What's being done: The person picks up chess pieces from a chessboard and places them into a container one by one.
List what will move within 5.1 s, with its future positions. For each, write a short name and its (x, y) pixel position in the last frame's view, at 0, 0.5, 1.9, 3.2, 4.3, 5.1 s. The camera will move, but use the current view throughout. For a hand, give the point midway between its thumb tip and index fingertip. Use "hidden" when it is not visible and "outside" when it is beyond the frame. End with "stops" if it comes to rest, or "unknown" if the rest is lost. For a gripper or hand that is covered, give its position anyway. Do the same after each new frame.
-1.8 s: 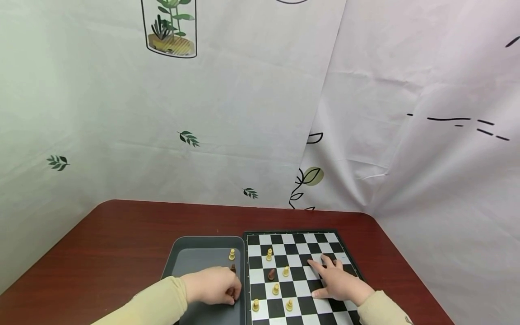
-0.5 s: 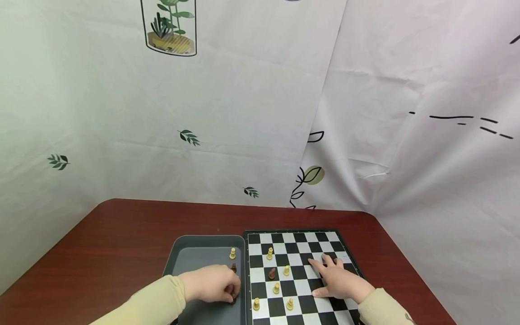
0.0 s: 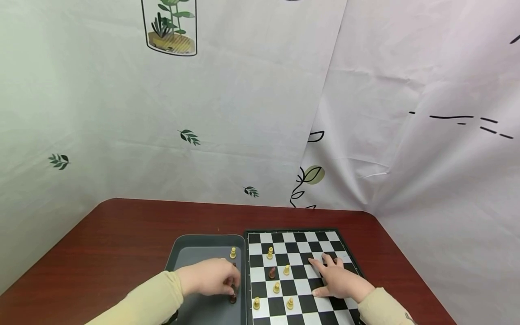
left hand: (229, 297) (231, 290) (257, 291) (251, 305) stops

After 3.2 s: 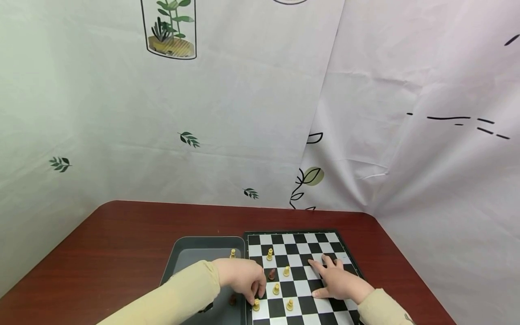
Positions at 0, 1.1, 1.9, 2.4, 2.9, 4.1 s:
short cream chess piece: (256, 305) (257, 305) (256, 304) (257, 298) (257, 297) (240, 285)
left hand: (251, 306) (252, 312) (252, 310) (252, 304) (253, 303) (235, 291)

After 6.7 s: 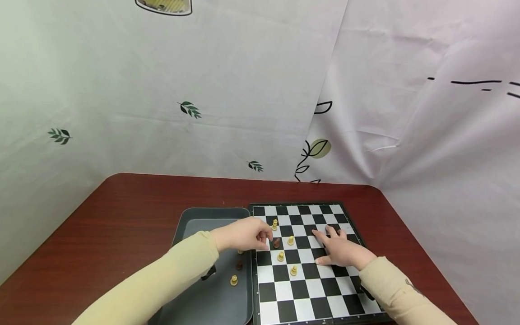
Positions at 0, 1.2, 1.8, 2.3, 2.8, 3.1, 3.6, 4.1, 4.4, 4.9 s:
dark brown chess knight: (277, 242) (277, 242) (276, 241) (277, 241) (277, 241) (276, 241) (274, 239) (264, 237) (257, 234) (241, 228)
left hand: (265, 248) (273, 247) (273, 248) (274, 247) (274, 247) (274, 247) (271, 245) (261, 242) (254, 239) (236, 234)

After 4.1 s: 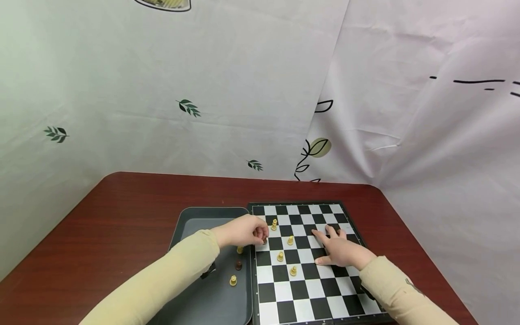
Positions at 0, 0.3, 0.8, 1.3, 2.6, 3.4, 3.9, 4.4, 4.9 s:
dark brown chess knight: (263, 237) (256, 234) (240, 229) (230, 225) stops
left hand: (261, 243) (253, 239) (236, 234) (226, 231) (224, 230) (226, 220) (236, 219) (250, 219) (263, 219)

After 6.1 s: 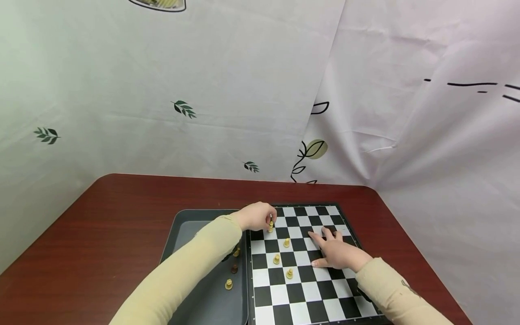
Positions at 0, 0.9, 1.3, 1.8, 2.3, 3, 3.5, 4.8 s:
tall cream chess piece: (271, 227) (271, 228) (269, 225) (260, 224) (248, 224) (227, 228) (223, 236) (224, 238)
left hand: (267, 228) (267, 227) (266, 226) (257, 224) (245, 224) (221, 229) (217, 236) (220, 238)

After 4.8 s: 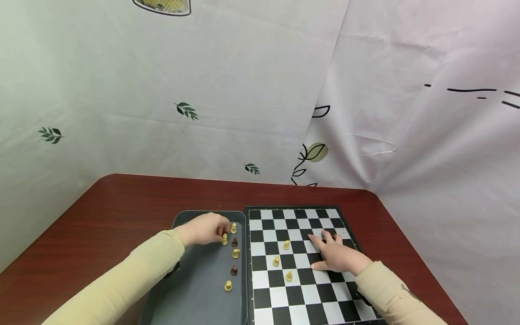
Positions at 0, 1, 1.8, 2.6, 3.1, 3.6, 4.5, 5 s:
left hand: (220, 239) (234, 236) (260, 240) (276, 254) (277, 260) (275, 264) stops

